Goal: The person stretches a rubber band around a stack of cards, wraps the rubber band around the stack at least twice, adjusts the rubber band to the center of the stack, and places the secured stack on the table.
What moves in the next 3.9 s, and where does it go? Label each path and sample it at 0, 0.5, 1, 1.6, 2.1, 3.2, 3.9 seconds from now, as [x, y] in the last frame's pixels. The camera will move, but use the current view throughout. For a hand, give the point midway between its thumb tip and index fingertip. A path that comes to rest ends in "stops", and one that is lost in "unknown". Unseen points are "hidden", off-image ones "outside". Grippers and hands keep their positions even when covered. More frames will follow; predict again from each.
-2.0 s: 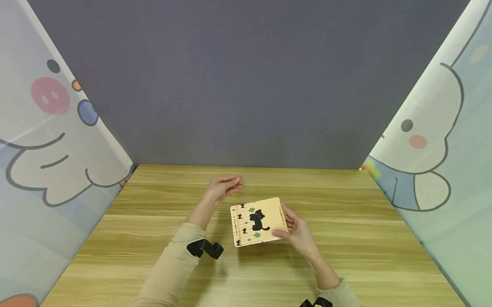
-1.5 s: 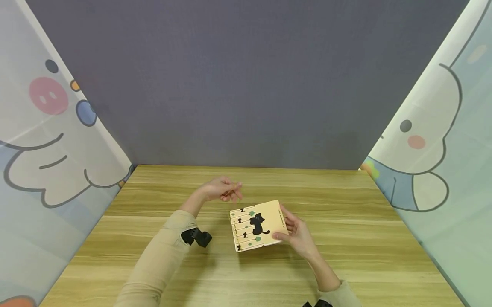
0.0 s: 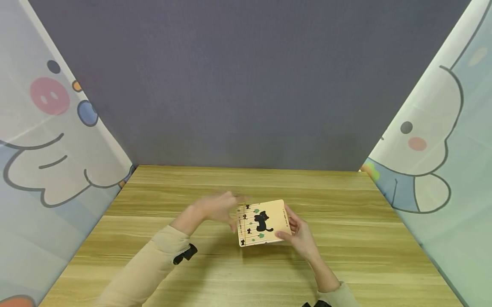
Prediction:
stack of cream cards with black cat print: [263, 222] [265, 219] [265, 217] [267, 217] [268, 214] [266, 206] [262, 205]
thin yellow rubber band: [244, 224] [245, 221] [245, 218] [246, 218] [248, 213] [247, 203] [244, 202]
right hand: [281, 223] [283, 222] [285, 220] [292, 217] [293, 217] [292, 211] [288, 209]

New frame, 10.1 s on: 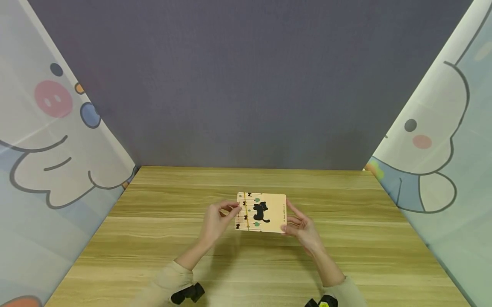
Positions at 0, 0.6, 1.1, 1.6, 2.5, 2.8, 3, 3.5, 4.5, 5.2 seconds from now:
left hand: [239, 210] [239, 198] [242, 201] [247, 204] [248, 203] [249, 204] [248, 201] [249, 204] [247, 196] [244, 214]

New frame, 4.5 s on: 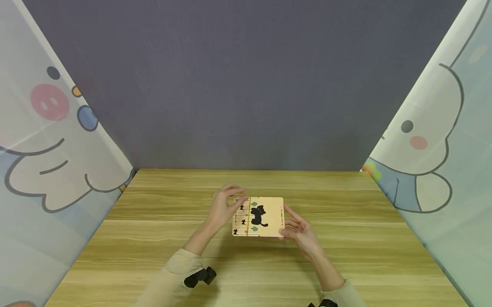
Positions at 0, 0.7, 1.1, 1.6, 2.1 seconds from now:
thin yellow rubber band: [248, 217] [251, 211] stops
left hand: [246, 197] [243, 215] [249, 232] stops

